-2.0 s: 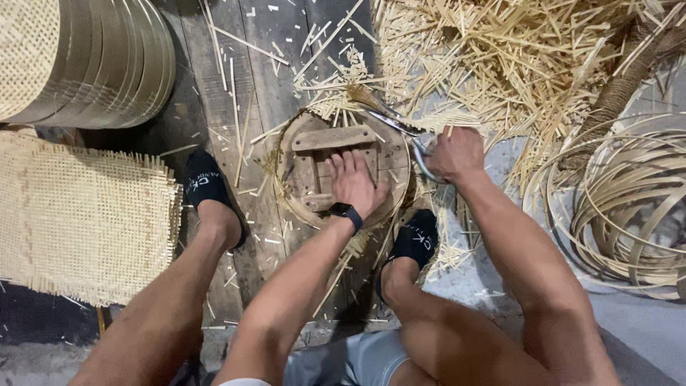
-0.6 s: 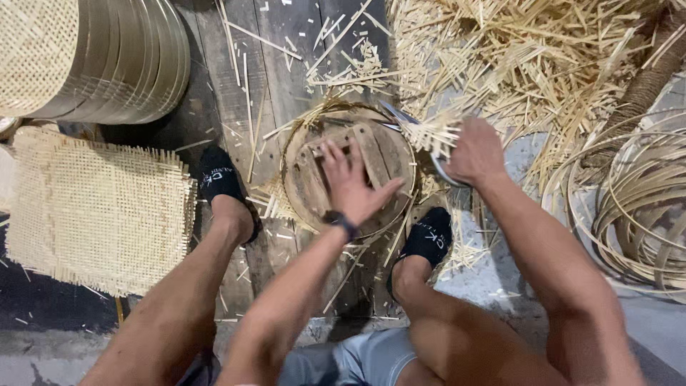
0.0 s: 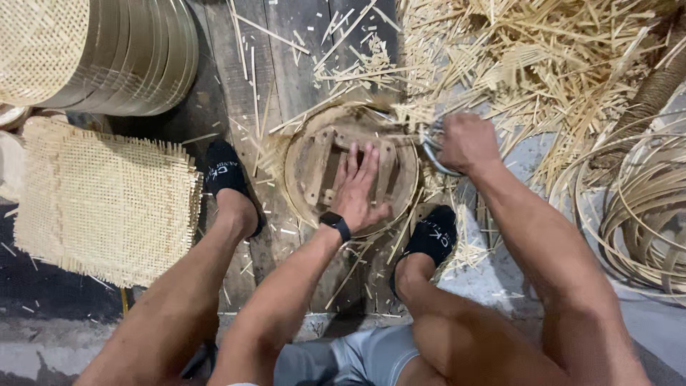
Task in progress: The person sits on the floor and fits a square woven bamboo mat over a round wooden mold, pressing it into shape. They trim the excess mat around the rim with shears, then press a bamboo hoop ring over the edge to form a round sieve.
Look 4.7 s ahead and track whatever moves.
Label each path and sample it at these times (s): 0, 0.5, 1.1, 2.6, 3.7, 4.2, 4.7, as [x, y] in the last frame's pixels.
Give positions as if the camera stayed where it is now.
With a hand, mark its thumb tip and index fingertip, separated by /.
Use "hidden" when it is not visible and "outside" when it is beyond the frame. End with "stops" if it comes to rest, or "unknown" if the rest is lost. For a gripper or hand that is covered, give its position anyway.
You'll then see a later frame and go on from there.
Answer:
metal shears: [427, 135] [445, 145] [418, 129] [440, 141] [499, 137] stops
round wooden mold: [350, 172] [351, 169] [351, 169] [348, 177] [346, 187] [343, 184] [361, 160]
round woven bamboo sieve: [349, 168] [351, 168] [351, 167] [348, 176] [347, 182] [344, 180] [360, 157]
left hand: [386, 208]/[374, 149] [382, 200]/[372, 154] [400, 197]/[368, 155] [338, 227]/[366, 198] [363, 114]/[355, 116] [314, 126]/[303, 134] [304, 166]/[299, 166]
right hand: [447, 145]/[455, 132] [451, 156]/[465, 140] [432, 148]/[446, 128] [439, 152]/[461, 133] [405, 173]/[408, 177] [404, 193]/[412, 194] [428, 171]/[430, 166]

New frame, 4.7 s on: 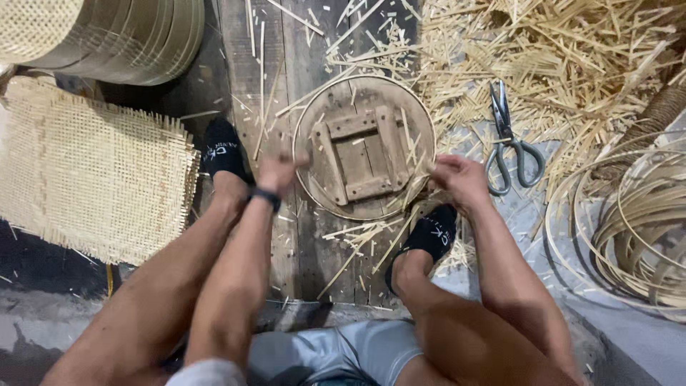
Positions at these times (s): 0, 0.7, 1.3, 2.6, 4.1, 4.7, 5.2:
round wooden mold: [363, 150] [358, 128] [454, 193] [376, 149] [376, 149] hidden hidden
round woven bamboo sieve: [363, 148] [356, 125] [342, 99] [366, 70] hidden hidden hidden
square woven bamboo mat: [105, 177] [105, 177] [105, 177] [105, 177] [90, 184] [357, 110] [371, 141]
left hand: [305, 152]/[301, 152] [314, 170]/[299, 163] [267, 100]/[281, 100] [307, 154]/[312, 136] [151, 178]/[147, 166] [259, 138]/[256, 117] [303, 138]/[298, 132]
right hand: [431, 167]/[433, 162] [464, 141]/[458, 132] [524, 183]/[493, 152] [432, 198]/[432, 205] [440, 191]/[442, 199] [484, 147]/[474, 123] [430, 163]/[449, 152]

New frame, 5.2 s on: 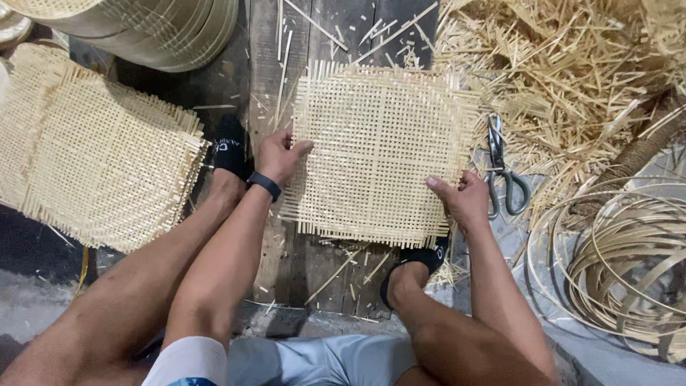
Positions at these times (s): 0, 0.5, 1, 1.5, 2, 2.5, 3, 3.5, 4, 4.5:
square woven bamboo mat: [377, 153] [390, 151] [382, 147] [362, 146] [362, 143] [379, 163] stops
thin bamboo hoop: [639, 244] [639, 244] [639, 244] [639, 244] outside [518, 197] [429, 227] [396, 106] [404, 174] [391, 143]
left hand: [310, 143]/[306, 138] [333, 168]/[329, 160] [318, 147]/[311, 132] [367, 222]/[368, 158] [365, 213]/[358, 152] [383, 110]/[414, 121] [347, 151]/[342, 177] [274, 135]/[298, 145] [303, 112]/[315, 139] [282, 126]/[299, 117]
right hand: [429, 181]/[446, 173] [373, 195]/[384, 161] [373, 194]/[384, 161] [439, 177]/[459, 152] [675, 318]/[677, 325] [662, 179]/[669, 193] [505, 129]/[523, 173] [527, 144]/[484, 142] [534, 124]/[522, 162] [505, 131]/[486, 141]

